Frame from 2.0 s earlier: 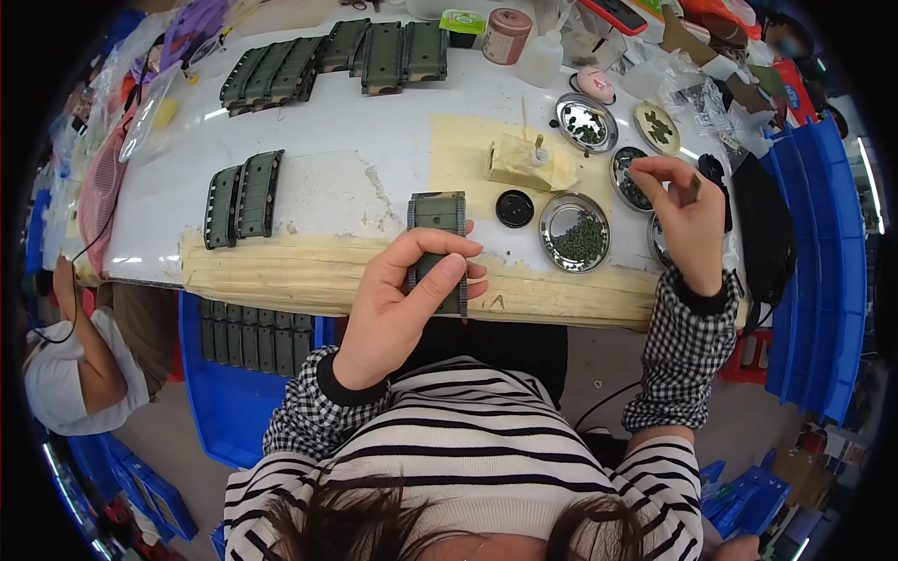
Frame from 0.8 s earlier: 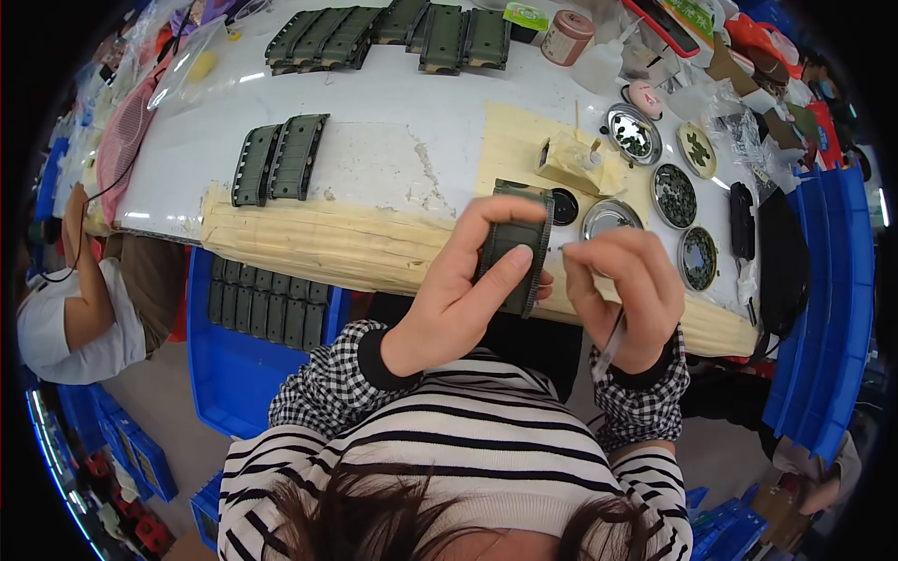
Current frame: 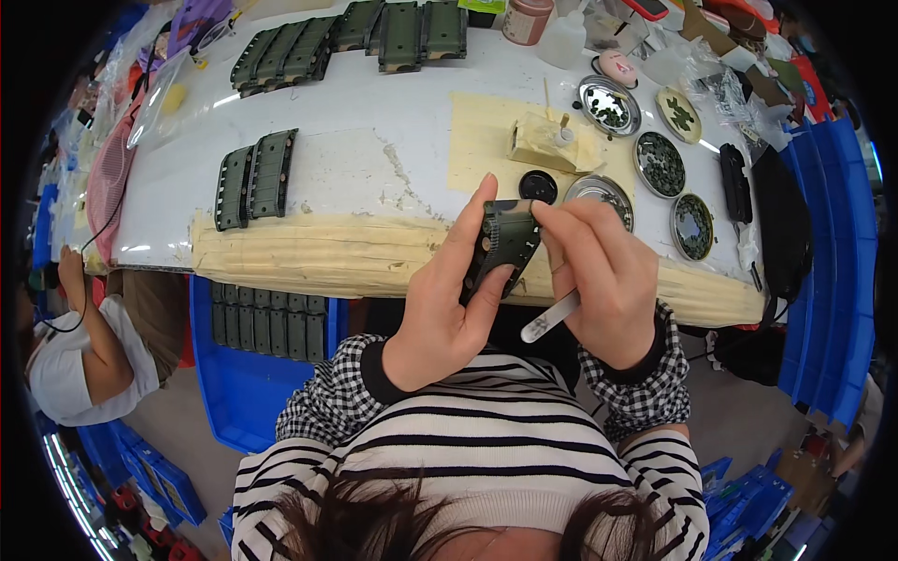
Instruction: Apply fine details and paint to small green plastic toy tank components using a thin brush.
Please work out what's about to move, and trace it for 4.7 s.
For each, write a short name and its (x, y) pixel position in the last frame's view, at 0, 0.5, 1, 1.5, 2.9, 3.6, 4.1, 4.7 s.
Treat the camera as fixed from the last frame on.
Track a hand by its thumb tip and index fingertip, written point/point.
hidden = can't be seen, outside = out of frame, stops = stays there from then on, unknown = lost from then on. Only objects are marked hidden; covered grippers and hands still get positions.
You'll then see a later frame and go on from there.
green camouflage toy tank panel: (504, 250) (489, 243) (491, 247) (474, 234) (505, 262) (506, 262) (506, 260) (485, 208)
metal tweezers: (557, 313) (710, 238) (714, 238) (524, 345) (580, 285) (565, 335) (600, 309) (598, 154)
left hand: (501, 271)/(486, 179) (495, 255)/(475, 174) (501, 257)/(523, 250) (468, 250)/(486, 266) (503, 288)/(470, 184) (499, 289)/(479, 188) (494, 282)/(469, 180) (484, 189)/(494, 155)
right hand: (559, 247)/(543, 204) (689, 222)/(698, 219) (697, 232)/(701, 216) (505, 280)/(503, 260) (533, 236)/(531, 214) (531, 260)/(524, 233) (540, 251)/(534, 228) (573, 139)/(572, 116)

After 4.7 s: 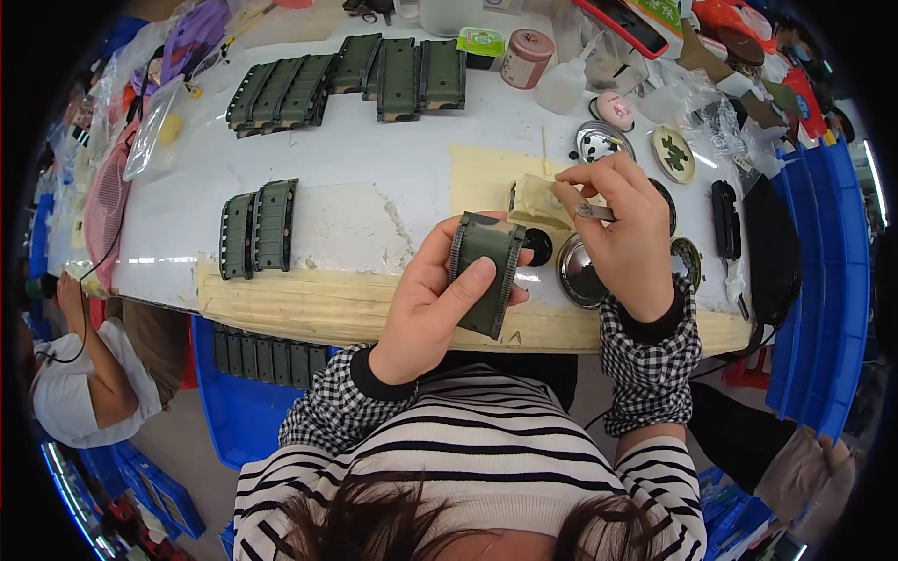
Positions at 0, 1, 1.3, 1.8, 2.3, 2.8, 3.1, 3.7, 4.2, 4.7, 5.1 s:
green camouflage toy tank panel: (485, 272) (490, 311) (476, 275) (479, 299) (475, 299) (489, 300) (493, 300) (504, 317) (508, 320) (508, 323) (493, 317)
metal tweezers: (593, 212) (648, 282) (602, 231) (626, 294) (633, 288) (603, 231) (609, 339) (604, 345) (611, 328) (603, 329) (648, 307)
thin glue applicator stick: (564, 182) (571, 246) (568, 192) (558, 258) (558, 254) (563, 186) stops
left hand: (485, 258)/(494, 215) (472, 265)/(519, 247) (451, 250)/(473, 207) (506, 312)/(495, 230) (499, 313)/(489, 227) (449, 308)/(496, 274) (454, 306)/(501, 272) (466, 319)/(512, 270) (473, 326)/(515, 271) (475, 323)/(513, 266) (450, 305)/(506, 258)
right hand: (570, 197)/(570, 174) (600, 232)/(589, 219) (581, 196)/(586, 189) (573, 246)/(565, 238) (579, 238)/(574, 229) (584, 201)/(584, 171) (543, 297)/(546, 259) (547, 354)/(556, 303) (536, 330)/(536, 292) (533, 324)/(531, 294) (637, 313)/(600, 262)

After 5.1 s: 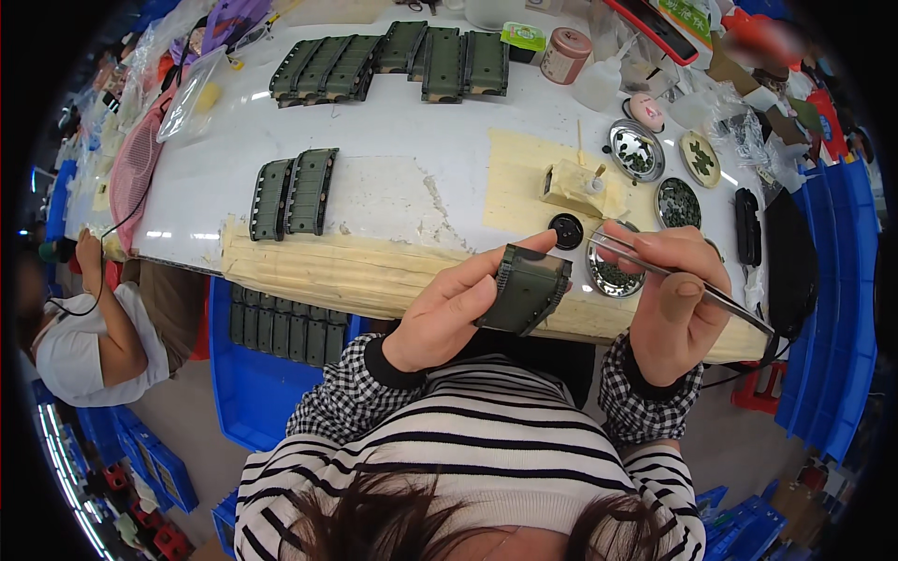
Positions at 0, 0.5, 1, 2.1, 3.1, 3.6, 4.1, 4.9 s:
green camouflage toy tank panel: (526, 290) (509, 292) (358, 188) hidden hidden (346, 190) stops
green camouflage toy tank panel: (485, 63) (485, 63) (485, 63) (480, 52) (487, 22) (388, 212) (489, 265) (525, 288)
metal tweezers: (679, 280) (679, 282) (686, 283) (698, 296) (698, 292) (675, 266) (684, 275) (599, 342)
left hand: (487, 271)/(539, 239) (454, 249)/(532, 253) (371, 197)/(339, 154) (493, 48)/(454, 33) outside (376, 212)/(398, 183) (493, 262)/(507, 268) (514, 249)/(525, 284)
right hand: (669, 284)/(634, 237) (685, 283)/(646, 240) (692, 283)/(652, 243) (700, 288)/(674, 261) (680, 268)/(673, 246) (643, 247)/(642, 242) (649, 256)/(639, 250) (540, 353)/(547, 292)

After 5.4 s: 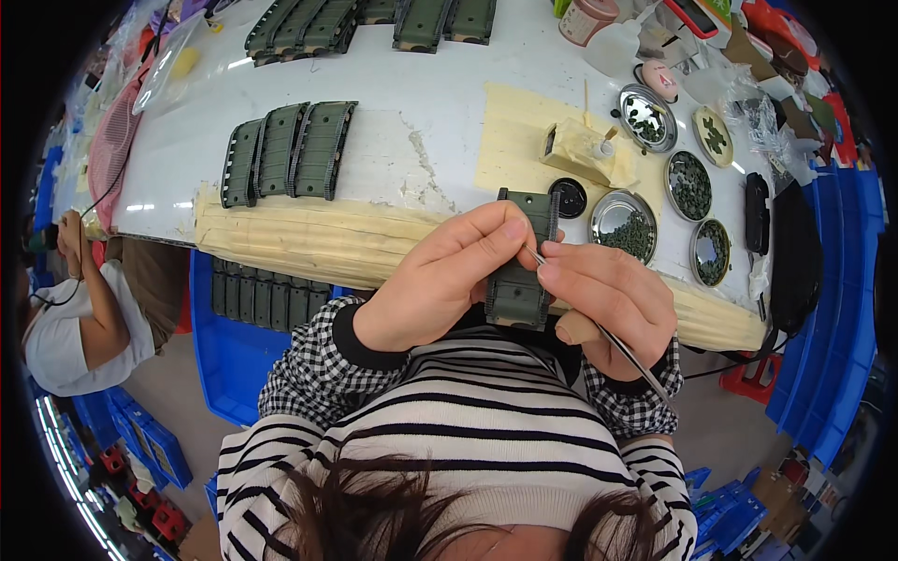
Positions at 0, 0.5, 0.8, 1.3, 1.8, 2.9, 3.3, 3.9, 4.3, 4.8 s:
green camouflage toy tank panel: (522, 259) (516, 248) (471, 224) (456, 220) (453, 215) (462, 221) (462, 221) (464, 222) (468, 221) (474, 226)
metal tweezers: (603, 328) (671, 296) (645, 239) (641, 236) (658, 265) (619, 291) (614, 299) (606, 318) (613, 315) (615, 324)
left hand: (515, 221)/(525, 257) (513, 222)/(532, 171) (486, 233)/(489, 165) (459, 213)/(467, 171) (451, 203)/(463, 170) (462, 203)/(475, 177) (463, 205)/(476, 178) (465, 210)/(481, 179) (470, 206)/(488, 178) (473, 211)/(494, 183)
right hand: (541, 334)/(547, 268) (612, 261)/(600, 240) (609, 214)/(596, 204) (600, 212)/(589, 200) (631, 243)/(600, 228) (579, 272)/(550, 248) (567, 272)/(550, 253) (548, 293)/(545, 265) (552, 302)/(555, 265) (555, 314)/(553, 271)

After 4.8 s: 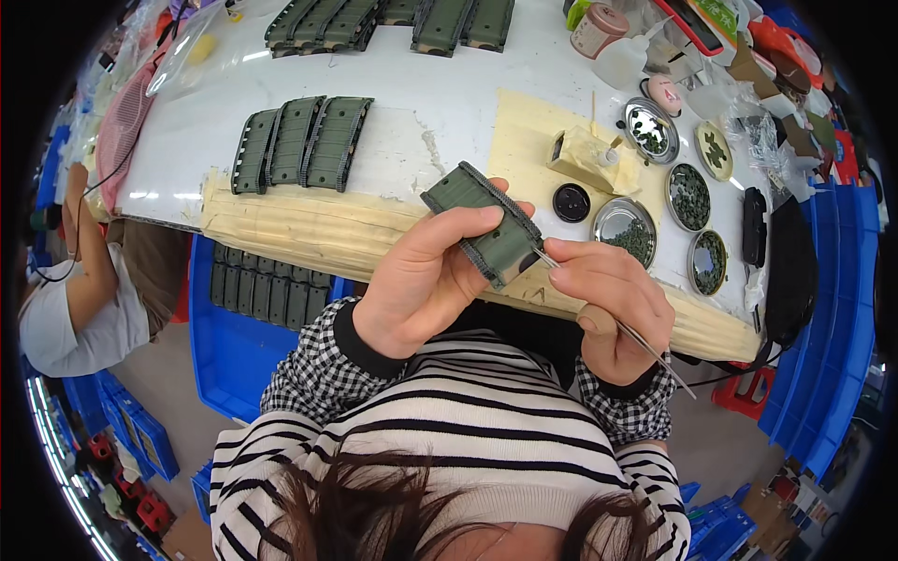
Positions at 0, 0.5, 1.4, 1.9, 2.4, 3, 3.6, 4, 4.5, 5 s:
green camouflage toy tank panel: (481, 224) (480, 223) (481, 231) (482, 218) (494, 222) (544, 263) stops
metal tweezers: (616, 321) (618, 325) (608, 334) (700, 345) (677, 268) (673, 299) (652, 291) stops
left hand: (482, 209)/(502, 184) (481, 211)/(499, 183) (479, 217)/(500, 190) (480, 214)/(507, 172) (503, 228)/(496, 165) (536, 218)/(559, 252) (537, 221)/(546, 262) stops
right hand: (558, 311)/(558, 268) (555, 317)/(559, 270) (550, 327)/(554, 291) (655, 305)/(641, 277) (641, 245)/(636, 243) (638, 276)/(614, 260) (604, 273)/(582, 260) stops

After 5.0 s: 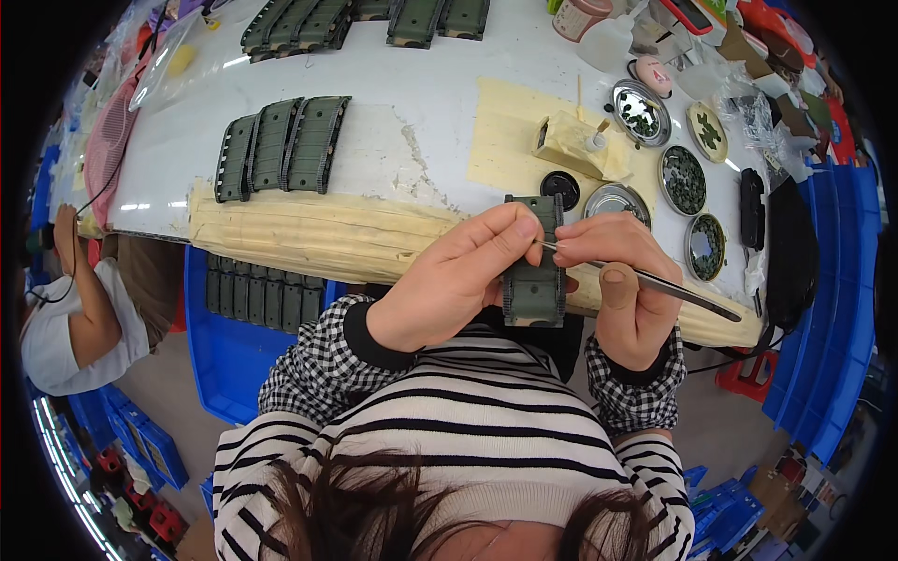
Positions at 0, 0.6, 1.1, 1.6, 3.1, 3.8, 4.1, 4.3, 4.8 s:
green camouflage toy tank panel: (535, 261) (513, 235) (484, 192) (496, 186) (499, 187) (513, 205) (518, 227) (516, 220) (524, 228)
metal tweezers: (643, 278) (682, 260) (631, 228) (621, 294) (601, 313) (626, 285) (601, 257) (600, 254) (606, 278)
left hand: (521, 211)/(531, 256) (497, 206)/(536, 189) (460, 190)/(466, 128) (462, 181)/(473, 128) (469, 188)/(476, 126) (480, 182)/(514, 143) (467, 184)/(519, 184) (461, 188)/(505, 226) (485, 235)/(504, 220)
right hand: (590, 264)/(568, 247) (651, 230)/(617, 218) (585, 202)/(577, 194) (581, 273)/(550, 252) (542, 280)/(540, 253) (570, 253)/(583, 208) (541, 251)/(553, 197) (534, 233)/(553, 192) (539, 240)/(564, 203)

